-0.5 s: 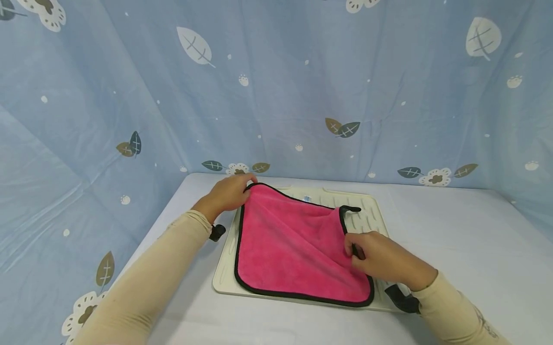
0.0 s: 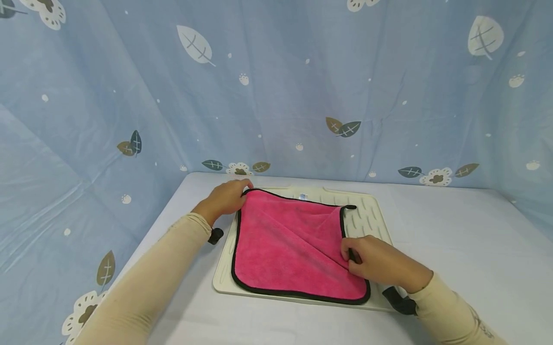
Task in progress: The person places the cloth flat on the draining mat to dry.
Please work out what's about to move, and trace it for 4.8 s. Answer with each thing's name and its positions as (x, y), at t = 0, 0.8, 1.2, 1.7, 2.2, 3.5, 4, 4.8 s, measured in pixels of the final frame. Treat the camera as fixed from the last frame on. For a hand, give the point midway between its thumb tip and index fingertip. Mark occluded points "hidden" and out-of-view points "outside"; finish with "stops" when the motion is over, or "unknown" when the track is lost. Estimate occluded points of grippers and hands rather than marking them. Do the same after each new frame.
pink cloth with black trim: (297, 248) (297, 249) (297, 249) (296, 249) (298, 248) (302, 242) stops
left hand: (247, 193) (242, 208) (247, 219) (248, 223) (249, 220) (259, 191) (260, 187) (257, 206)
right hand: (349, 265) (348, 228) (347, 207) (343, 214) (349, 209) (360, 195) (353, 197) (347, 221)

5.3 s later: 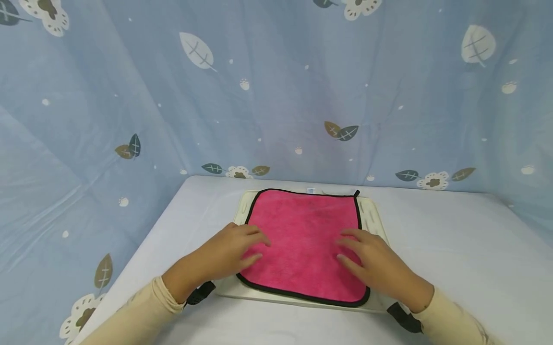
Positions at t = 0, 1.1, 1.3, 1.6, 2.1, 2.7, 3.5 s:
left hand: (263, 256) (258, 285) (256, 283) (257, 275) (257, 266) (256, 271) (259, 294)
right hand: (336, 254) (334, 300) (334, 301) (335, 301) (337, 291) (342, 289) (348, 301)

